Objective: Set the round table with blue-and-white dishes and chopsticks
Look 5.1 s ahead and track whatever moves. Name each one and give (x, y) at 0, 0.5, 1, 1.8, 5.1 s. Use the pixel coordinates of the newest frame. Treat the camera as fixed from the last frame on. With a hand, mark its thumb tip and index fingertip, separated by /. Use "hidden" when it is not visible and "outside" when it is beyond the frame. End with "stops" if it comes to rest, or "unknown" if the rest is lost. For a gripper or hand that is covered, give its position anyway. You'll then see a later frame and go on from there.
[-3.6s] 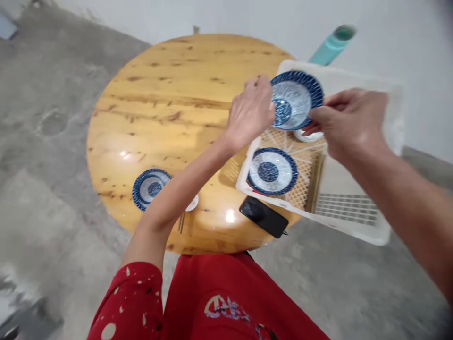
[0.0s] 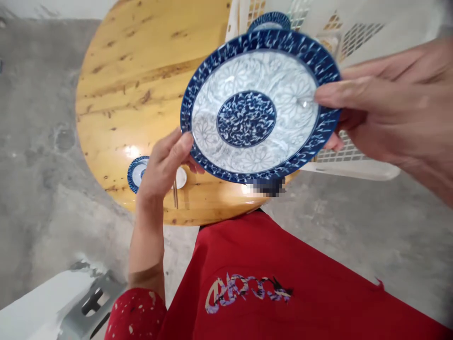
blue-and-white patterned plate: (256, 109) (161, 230) (117, 250) (92, 193) (99, 123)
left hand: (190, 136)/(198, 151) (120, 254)/(130, 259) (93, 266)/(103, 270) (71, 194)/(71, 202) unknown
right hand: (305, 86)/(316, 114) (167, 238)/(186, 241) (105, 258)/(130, 254) (91, 194)/(105, 199) (106, 139)/(102, 138)

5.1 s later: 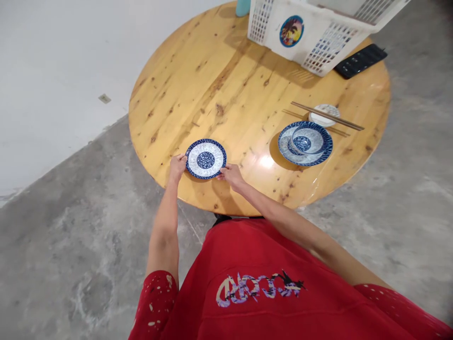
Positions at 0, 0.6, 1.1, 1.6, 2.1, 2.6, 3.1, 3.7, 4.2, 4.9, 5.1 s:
right hand: (219, 171)/(219, 170) (234, 175)/(236, 177) (239, 183)/(240, 184) (236, 190)/(237, 190) (226, 174)/(226, 175) (222, 171)/(221, 171) (221, 170)/(220, 170) stops

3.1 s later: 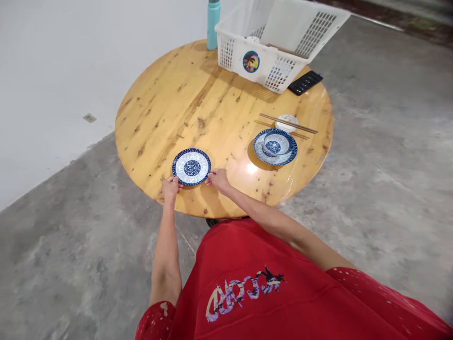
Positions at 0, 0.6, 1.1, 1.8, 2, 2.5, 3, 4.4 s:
right hand: (207, 176)/(206, 176) (206, 177)/(205, 177) (206, 177)/(205, 177) (206, 177)/(207, 180) (204, 177)/(206, 179) (205, 178)/(204, 180) (203, 176)/(205, 180) (243, 208)/(246, 211)

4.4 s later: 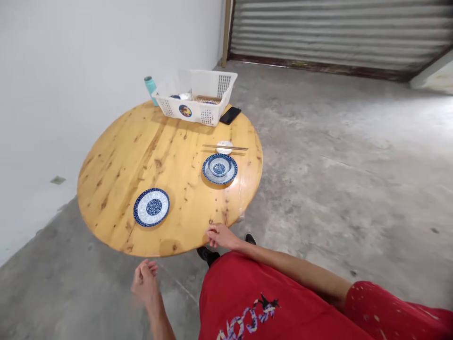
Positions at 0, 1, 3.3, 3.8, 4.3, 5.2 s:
blue-and-white patterned bowl: (175, 97) (175, 97) (177, 99) (195, 67) (264, 114) (292, 220)
left hand: (158, 252)/(154, 250) (256, 179)/(260, 184) (179, 105)/(174, 111) (189, 75)/(189, 83) (260, 131)/(257, 136) (300, 246)/(302, 239)
right hand: (207, 236)/(209, 238) (297, 172)/(291, 177) (180, 102)/(178, 105) unknown

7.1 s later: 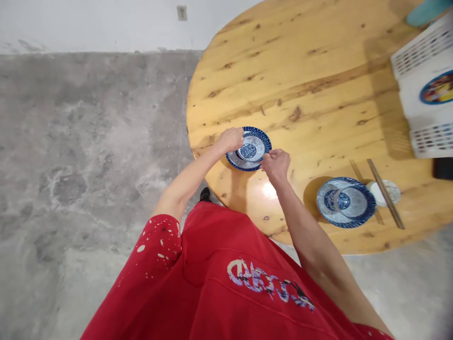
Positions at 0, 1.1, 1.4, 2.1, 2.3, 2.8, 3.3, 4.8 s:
left hand: (239, 139)/(239, 139) (243, 136)/(240, 135) (232, 127)/(232, 131) (314, 235)/(309, 235) (363, 275)/(353, 276) (421, 300)/(408, 300) outside outside

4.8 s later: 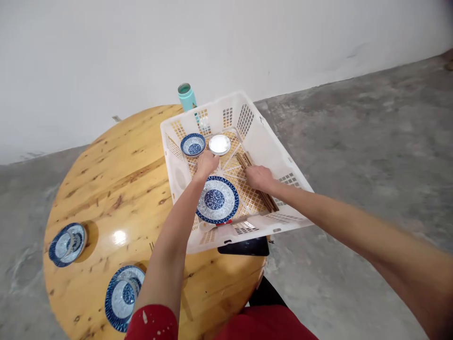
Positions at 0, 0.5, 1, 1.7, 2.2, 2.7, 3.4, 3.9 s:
small white saucer: (219, 144) (219, 144) (219, 146) (186, 187) outside outside (59, 334) (83, 278)
pair of wooden chopsticks: hidden hidden (253, 180) (255, 172) (209, 258) outside outside outside
left hand: (215, 156)/(216, 161) (215, 149)/(217, 152) (214, 154)/(214, 153) (175, 195)/(177, 209) outside outside (63, 332)/outside (86, 277)/(84, 288)
right hand: (247, 182)/(247, 176) (249, 180)/(250, 175) (247, 180)/(248, 177) (248, 166)/(253, 166) unknown

